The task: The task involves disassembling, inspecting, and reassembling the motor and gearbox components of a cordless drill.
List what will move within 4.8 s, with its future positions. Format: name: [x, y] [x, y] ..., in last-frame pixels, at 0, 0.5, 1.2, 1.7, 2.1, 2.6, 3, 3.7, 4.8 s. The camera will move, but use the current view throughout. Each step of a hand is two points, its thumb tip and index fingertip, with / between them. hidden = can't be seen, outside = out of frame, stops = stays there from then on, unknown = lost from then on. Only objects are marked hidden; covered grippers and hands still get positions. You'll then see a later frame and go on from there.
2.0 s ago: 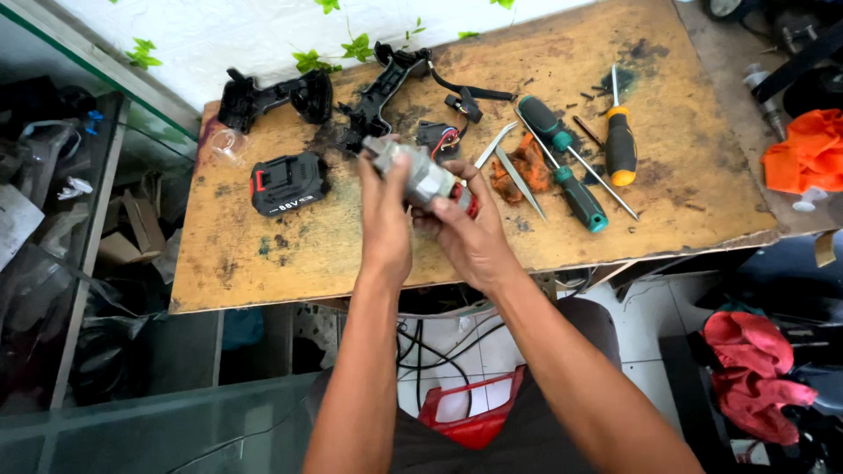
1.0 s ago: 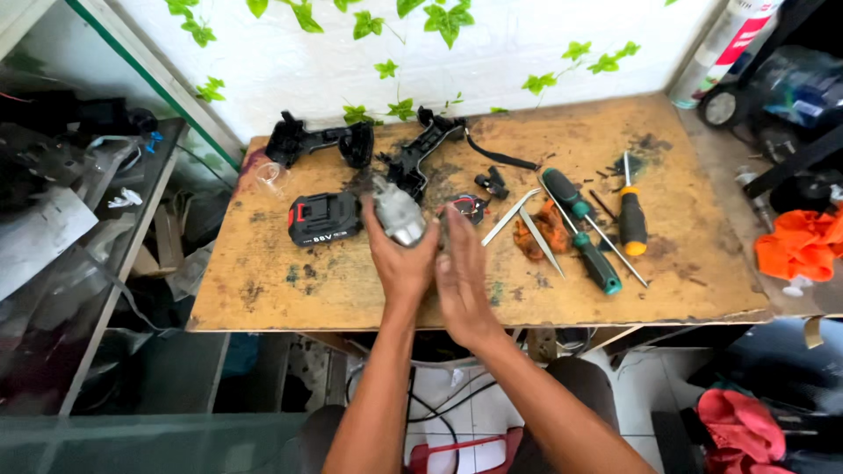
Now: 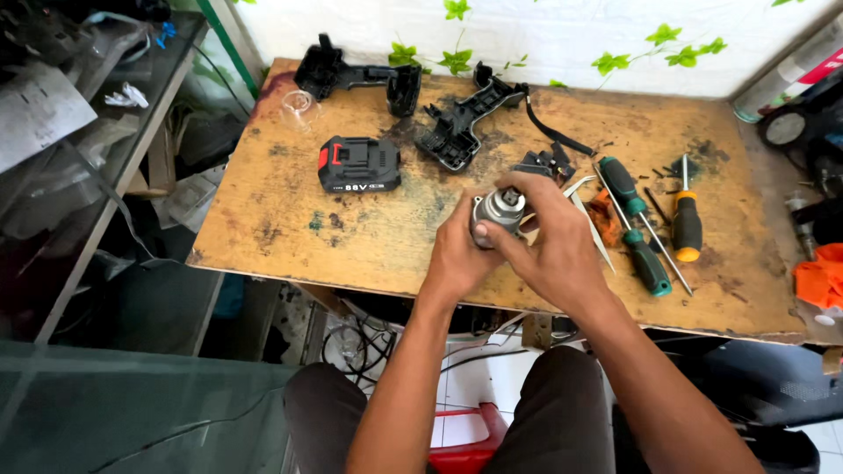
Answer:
silver cone-shaped gearbox housing: [501, 212] [515, 197] [567, 248] [543, 253] stops
steel hammer mechanism with output shaft: hidden [491, 225] [498, 218] [498, 218] [500, 223] [512, 224] [503, 222] [494, 226] [495, 228]
left hand: [514, 247]/[499, 205] [525, 244]/[499, 217] [527, 253]/[499, 214] [518, 249]/[494, 206] [517, 255]/[492, 213] [520, 258]/[489, 211] [526, 257]/[493, 219] [511, 252]/[492, 220] [511, 258]/[490, 228]
right hand: [484, 223]/[498, 179] [498, 213]/[528, 161] [542, 262]/[573, 217] [535, 240]/[566, 193] [502, 230]/[499, 192] [531, 221]/[524, 197] [517, 213]/[507, 189] [506, 189]/[522, 203] [508, 207]/[533, 211]

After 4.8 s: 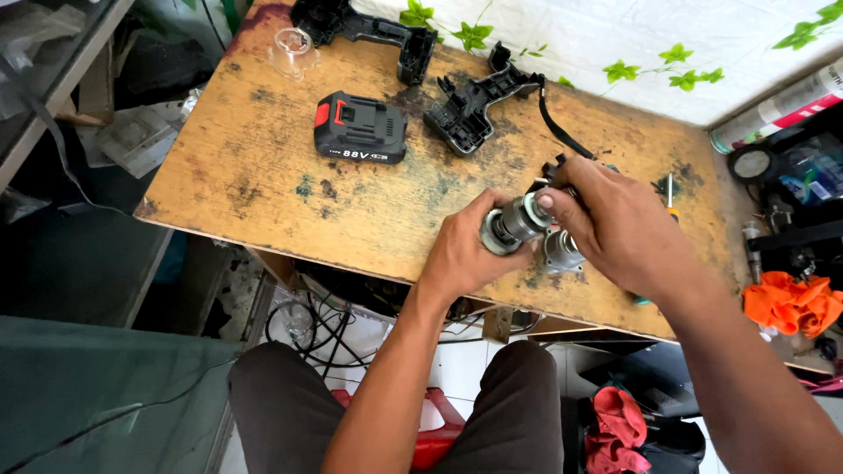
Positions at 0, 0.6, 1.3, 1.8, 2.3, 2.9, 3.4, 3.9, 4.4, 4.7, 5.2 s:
silver cone-shaped gearbox housing: [561, 252] [561, 252] [561, 252] [561, 252] [561, 252] [561, 252] [561, 252] [561, 252] [561, 252] [578, 249] [665, 211]
steel hammer mechanism with output shaft: [522, 219] [523, 223] [524, 230] [522, 228] [518, 215] [504, 211] [511, 211] [512, 209] [505, 207] [507, 209] [518, 215]
left hand: [531, 252]/[513, 218] [533, 258]/[518, 213] [536, 254]/[518, 217] [533, 259]/[518, 217] [536, 252]/[514, 205] [531, 252]/[501, 183] [518, 250]/[502, 186] [525, 251]/[501, 189] [544, 254]/[508, 199] [544, 252]/[511, 203] [537, 245]/[518, 210]
right hand: [545, 198]/[566, 206] [527, 248]/[508, 203] [530, 253]/[505, 207] [525, 255]/[513, 213] [538, 250]/[508, 176] [508, 265]/[509, 203] [500, 251]/[505, 194] [499, 251]/[507, 191] [578, 252]/[619, 207] [546, 263]/[594, 219] [659, 228]/[717, 168]

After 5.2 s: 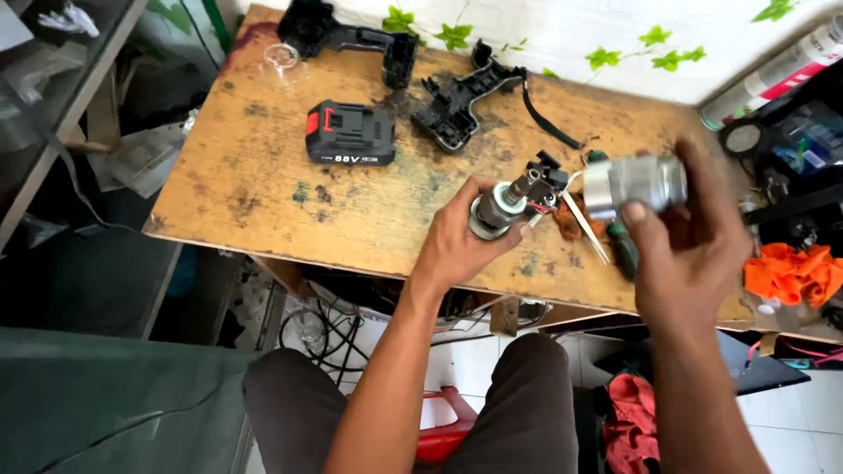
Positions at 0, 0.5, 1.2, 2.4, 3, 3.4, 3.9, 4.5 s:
silver cone-shaped gearbox housing: [634, 186] [523, 188] [503, 200] [495, 201] [493, 207] [487, 209] [496, 182] [505, 204]
motor with red end cap and grey flange: [485, 222] [488, 223] [484, 225] hidden hidden hidden [477, 207] [489, 217]
left hand: [523, 231]/[503, 199] [524, 238]/[500, 202] [520, 233]/[496, 200] [520, 233]/[494, 204] [519, 236]/[501, 204] [518, 236]/[495, 199] [514, 226]/[491, 187] [525, 244]/[502, 209]
right hand: [635, 204]/[685, 142] [531, 199]/[545, 137] [506, 210]/[522, 163] [496, 207]/[511, 168] [478, 189]/[538, 187] [466, 183]/[537, 189] [500, 181]/[511, 154] [493, 184]/[506, 176]

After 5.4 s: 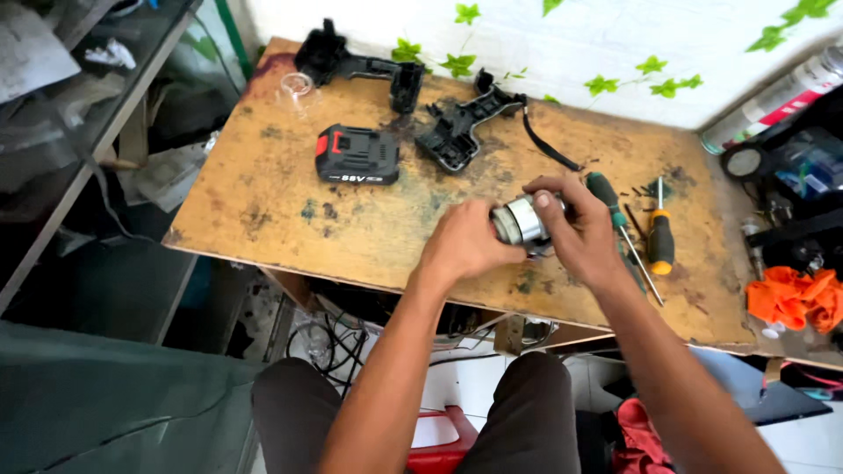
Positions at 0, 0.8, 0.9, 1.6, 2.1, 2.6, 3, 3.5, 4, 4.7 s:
silver cone-shaped gearbox housing: [535, 219] [553, 238] [553, 238] [554, 243] [548, 246] [548, 245] [554, 243] [557, 245] [560, 258] [582, 244]
motor with red end cap and grey flange: [504, 225] hidden hidden hidden hidden hidden hidden hidden hidden [576, 200]
left hand: [534, 258]/[502, 236] [557, 225]/[543, 201] [559, 225]/[543, 200] [560, 210]/[545, 211] [549, 210]/[542, 216] [547, 212]/[544, 216] [550, 227]/[545, 213] [587, 209]/[571, 218] [590, 203]/[574, 216] [642, 231]/[606, 181]
right hand: [540, 196]/[527, 188] [515, 264]/[548, 207] [517, 255]/[552, 207] [528, 254]/[556, 212] [524, 259]/[552, 214] [524, 258]/[551, 213] [531, 257]/[552, 212] [543, 252]/[541, 213] [537, 260]/[547, 216] [547, 248]/[563, 215]

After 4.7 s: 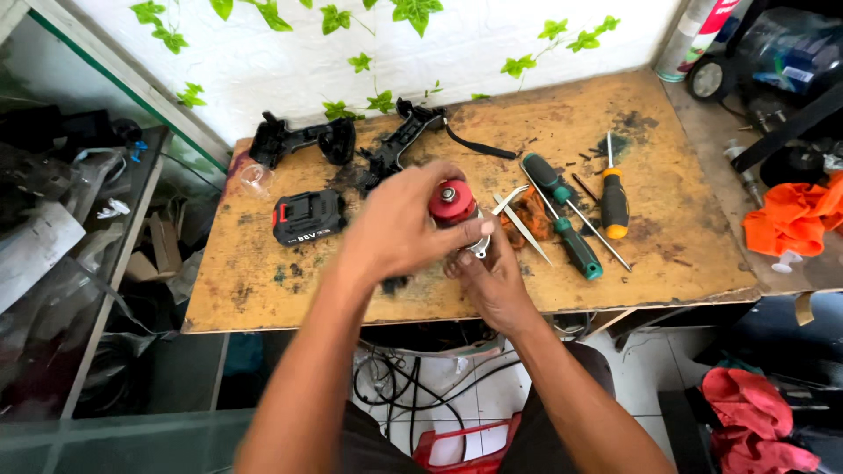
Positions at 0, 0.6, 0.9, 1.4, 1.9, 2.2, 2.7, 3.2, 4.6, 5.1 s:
silver cone-shaped gearbox housing: [474, 244] [459, 249] [454, 247] [442, 248] [423, 265] [411, 261] [428, 263] [419, 265] [423, 265] [404, 269]
motor with red end cap and grey flange: [453, 205] [438, 219] [438, 214] [425, 217] [411, 224] [417, 227] [426, 235] [427, 237] [442, 227] [465, 220]
steel hammer mechanism with output shaft: hidden hidden hidden hidden hidden hidden hidden hidden [426, 259] [404, 267]
left hand: [489, 224]/[464, 182] [426, 228]/[433, 192] [427, 224]/[431, 191] [412, 233]/[418, 194] [397, 232]/[403, 202] [450, 269]/[410, 206] [456, 274]/[411, 211] [449, 276]/[401, 210] [452, 271]/[414, 227] [436, 275]/[405, 240]
right hand: [458, 254]/[470, 217] [441, 266]/[461, 219] [437, 258]/[453, 220] [425, 257]/[439, 217] [428, 258]/[442, 208] [403, 240]/[392, 200] [404, 243]/[401, 218] [408, 245]/[413, 238] [420, 232]/[426, 220] [459, 183]/[466, 198]

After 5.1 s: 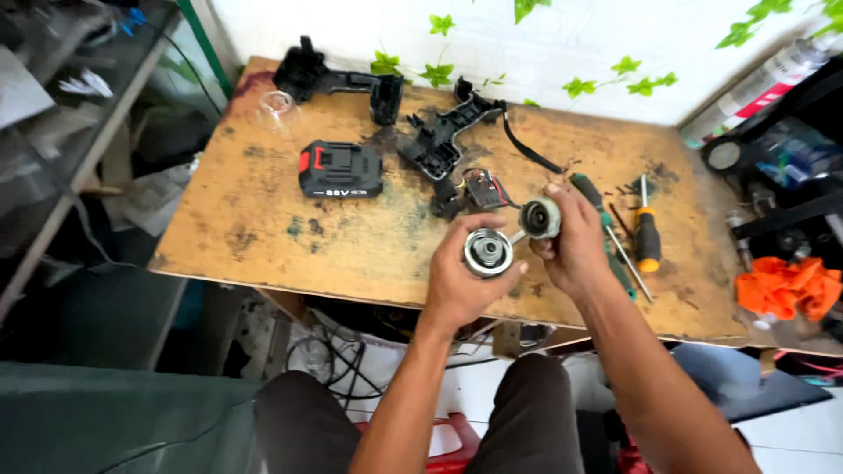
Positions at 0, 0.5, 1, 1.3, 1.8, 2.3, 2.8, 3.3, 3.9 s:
silver cone-shaped gearbox housing: [487, 253] [428, 258] stops
motor with red end cap and grey flange: [541, 219] [496, 223] [478, 227] [482, 228] [480, 220] stops
steel hammer mechanism with output shaft: [489, 250] [428, 257] stops
left hand: [523, 267]/[499, 223] [460, 259]/[439, 232] [456, 259]/[435, 231] [457, 257]/[436, 230] [453, 269]/[438, 233] stops
right hand: [548, 181]/[548, 197] [459, 234]/[497, 207] [441, 234]/[483, 210] [449, 251]/[490, 203] [444, 275]/[445, 273] [445, 277]/[454, 272] [442, 275]/[452, 269] [445, 268]/[451, 260] [442, 274]/[451, 270]

